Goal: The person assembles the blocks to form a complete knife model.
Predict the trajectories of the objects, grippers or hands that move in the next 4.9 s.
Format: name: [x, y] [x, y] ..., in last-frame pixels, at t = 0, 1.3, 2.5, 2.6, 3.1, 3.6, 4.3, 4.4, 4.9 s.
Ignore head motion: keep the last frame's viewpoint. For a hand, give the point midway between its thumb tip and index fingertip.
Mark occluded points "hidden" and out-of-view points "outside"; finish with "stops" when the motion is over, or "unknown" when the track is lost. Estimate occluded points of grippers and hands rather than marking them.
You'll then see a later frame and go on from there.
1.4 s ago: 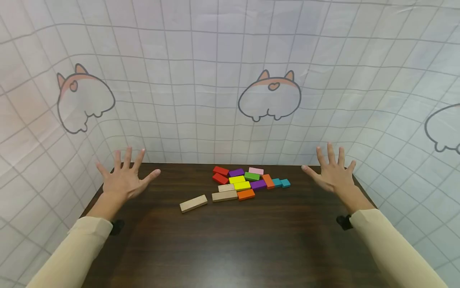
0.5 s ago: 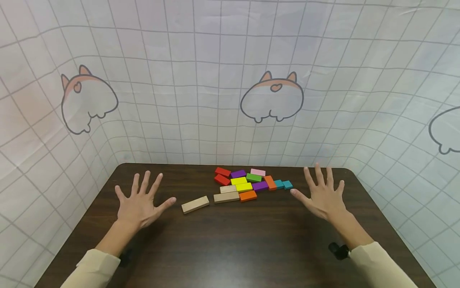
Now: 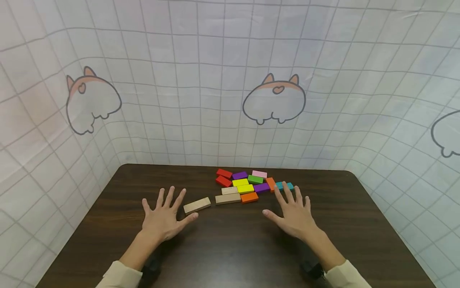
long tan wooden block: [228, 198] [228, 198] [227, 199] [227, 199] [227, 200] [229, 211] [228, 211] stops
right hand: [268, 196] [236, 194] [233, 197] [233, 198] [233, 197] [236, 209] [235, 208] stops

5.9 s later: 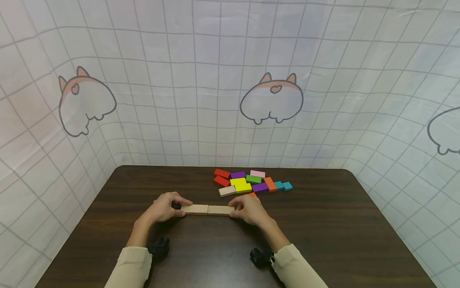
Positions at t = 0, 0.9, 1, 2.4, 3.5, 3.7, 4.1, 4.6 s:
orange block: [249, 196] [249, 196] [249, 196] [249, 203] [242, 209] stops
right hand: [229, 208] [229, 207] [229, 207] [254, 200] [246, 207] [246, 207] [246, 208] [249, 204]

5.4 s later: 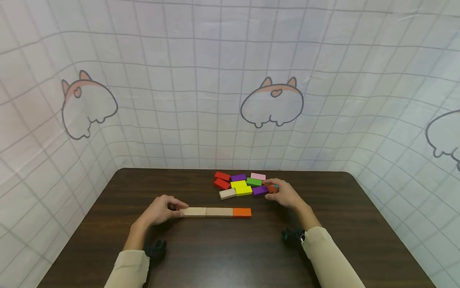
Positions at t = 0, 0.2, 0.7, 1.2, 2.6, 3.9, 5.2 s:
purple block: [260, 190] [260, 190] [260, 192] [263, 195] [264, 213] [260, 212] [260, 212]
right hand: [262, 187] [262, 186] [259, 188] [261, 193] [266, 209] [262, 209] [249, 187]

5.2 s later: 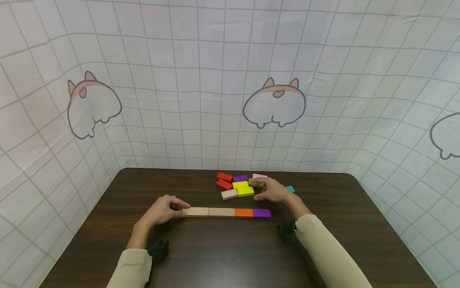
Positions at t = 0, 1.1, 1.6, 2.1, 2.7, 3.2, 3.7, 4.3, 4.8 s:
yellow block: [246, 191] [252, 195] [269, 200] [283, 208] [286, 214] [281, 214] stops
right hand: [251, 188] [253, 193] [269, 198] [283, 206] [285, 211] [281, 211] [279, 211] [279, 210] [268, 192]

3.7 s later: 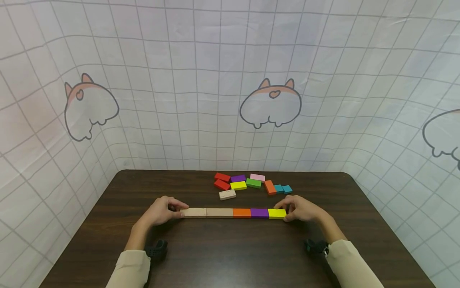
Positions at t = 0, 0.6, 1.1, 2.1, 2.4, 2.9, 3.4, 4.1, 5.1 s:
short pale wooden block: [227, 194] [227, 194] [227, 194] [227, 194] [227, 194] [226, 196] [228, 196] [237, 214] [230, 226]
right hand: [276, 211] [276, 210] [265, 191] [232, 191] [230, 193] [230, 195] [232, 195] [241, 212] [235, 222]

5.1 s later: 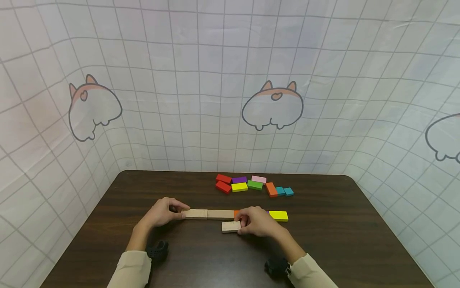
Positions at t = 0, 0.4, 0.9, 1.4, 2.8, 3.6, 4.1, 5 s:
right hand: [236, 224] [236, 224] [233, 222] [231, 221] [260, 190] [267, 186] stops

